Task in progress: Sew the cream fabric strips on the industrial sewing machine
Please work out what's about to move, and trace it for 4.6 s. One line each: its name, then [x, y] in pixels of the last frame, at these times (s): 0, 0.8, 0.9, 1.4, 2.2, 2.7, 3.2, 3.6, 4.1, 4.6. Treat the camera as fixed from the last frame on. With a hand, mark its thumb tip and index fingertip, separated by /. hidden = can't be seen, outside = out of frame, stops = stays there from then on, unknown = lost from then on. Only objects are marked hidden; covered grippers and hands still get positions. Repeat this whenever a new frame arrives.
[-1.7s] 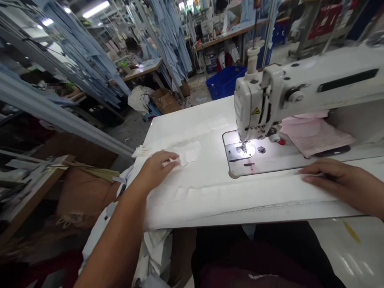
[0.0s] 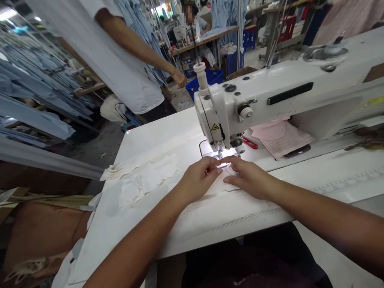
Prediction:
cream fabric strip: [211, 181] [207, 180] [215, 181] [215, 186] [216, 186] [216, 188] [218, 188] [216, 186] [210, 185] [212, 174]
left hand: [221, 171]/[221, 168] [211, 188]/[207, 178] [221, 182]/[221, 169] [218, 174]/[208, 189] [219, 176]/[217, 184] [221, 175]/[220, 176] [222, 174]/[220, 178] [218, 172]/[217, 176] [219, 171]/[218, 175] [218, 162]/[213, 164]
right hand: [225, 180]/[220, 163] [223, 182]/[214, 162] [224, 182]/[213, 162] [225, 173]/[221, 157] [226, 171]/[216, 159] [223, 175]/[218, 159] [223, 174]/[218, 159] [224, 174]/[219, 158] [228, 174]/[222, 167] [230, 171]/[229, 171]

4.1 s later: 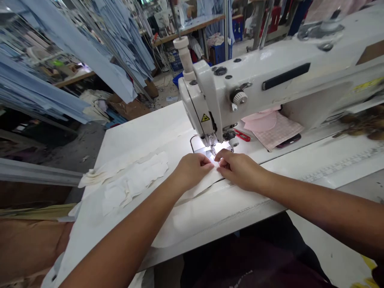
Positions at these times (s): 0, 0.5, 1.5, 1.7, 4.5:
cream fabric strip: [203, 182] [203, 168] [206, 160] [209, 161] [36, 150]
left hand: [212, 166]/[210, 171] [209, 157]/[205, 160] [205, 153]/[203, 157] [208, 162]/[216, 165] [39, 131]/[59, 133]
right hand: [220, 168]/[214, 162] [222, 165]/[222, 165] [223, 163]/[218, 159] [230, 164]/[220, 163] [228, 163]/[224, 162]

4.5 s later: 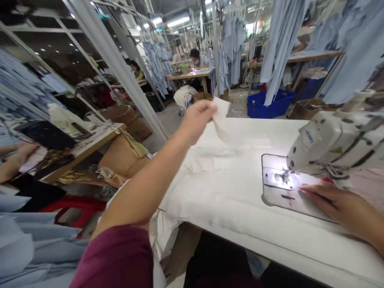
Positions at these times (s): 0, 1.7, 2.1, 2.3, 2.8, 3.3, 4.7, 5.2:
cream fabric strip: [220, 116] [223, 155] stops
cream fabric strip: hidden [212, 166] [250, 178] [272, 191] [272, 193] [278, 196] [285, 193] [280, 193]
right hand: [306, 194]/[300, 190] [315, 200]/[305, 195] [298, 194]/[292, 182] [298, 189]/[290, 181] [297, 191]/[291, 177] [296, 198]/[287, 178] [303, 188]/[298, 179] [298, 191]/[293, 177]

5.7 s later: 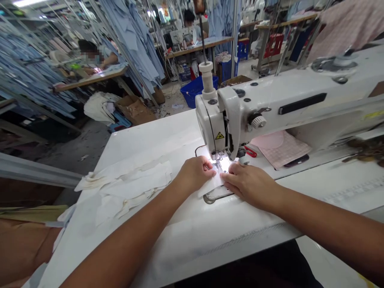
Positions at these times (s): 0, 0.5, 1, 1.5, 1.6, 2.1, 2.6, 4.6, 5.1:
cream fabric strip: [210, 183] [211, 180] [211, 180] [218, 178] [218, 176] [215, 174] [214, 171] [139, 184] [139, 184]
cream fabric strip: hidden hidden hidden hidden hidden hidden hidden [209, 239] [196, 235]
left hand: [214, 173]/[212, 173] [212, 169]/[207, 169] [209, 168]/[209, 170] [215, 181]/[221, 183] [212, 178]/[220, 181] [209, 167]/[215, 172] [207, 164]/[207, 172] outside outside
right hand: [227, 182]/[226, 182] [228, 178]/[225, 178] [232, 180]/[224, 176] [240, 179]/[226, 181] [237, 178]/[226, 180] [233, 172]/[224, 170] [230, 169]/[229, 172] unknown

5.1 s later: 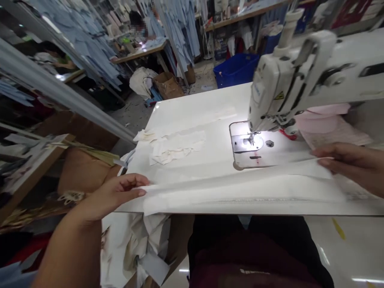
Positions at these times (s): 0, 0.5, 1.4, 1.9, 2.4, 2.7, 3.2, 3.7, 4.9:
cream fabric strip: [231, 179] [213, 158] [244, 161] [245, 161] [246, 158] [245, 156] [245, 153] [245, 147] [253, 145]
left hand: [152, 191]/[147, 186] [197, 138]/[190, 139] [256, 155]/[245, 159] [251, 155]/[241, 159] [251, 146]/[250, 153] [251, 145]/[250, 149] [248, 144]/[248, 146] [247, 139]/[244, 140] [252, 148]/[254, 153]
right hand: [313, 161]/[309, 159] [260, 153]/[253, 147] [261, 151]/[252, 139] [260, 151]/[253, 137] [261, 148]/[258, 137] [260, 148]/[259, 138] [263, 151]/[261, 157] [259, 149]/[260, 151] [276, 151]/[260, 153]

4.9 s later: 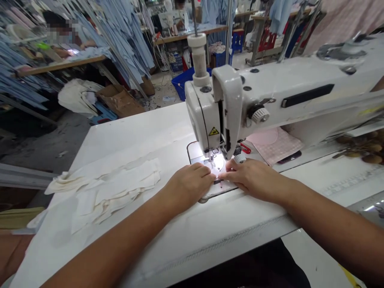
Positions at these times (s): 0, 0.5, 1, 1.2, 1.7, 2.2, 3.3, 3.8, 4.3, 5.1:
cream fabric strip: [212, 172] [213, 172] [212, 173] [212, 172] [210, 170] [209, 169] [127, 180] [123, 187] stops
cream fabric strip: hidden hidden hidden hidden hidden hidden [213, 219] [209, 219] [153, 212] [202, 197]
left hand: [210, 179]/[215, 183] [210, 178]/[208, 184] [207, 179]/[211, 182] [209, 176]/[212, 179] [203, 164]/[206, 170] [204, 166]/[203, 170] [87, 187]/[92, 186] [72, 268]/[60, 280] [76, 215]/[60, 205] [215, 195]/[215, 176]
right hand: [235, 176]/[221, 181] [234, 175]/[221, 182] [237, 176]/[220, 179] [237, 175]/[218, 177] [234, 171]/[214, 167] [228, 171]/[216, 168] [273, 201]/[269, 195] unknown

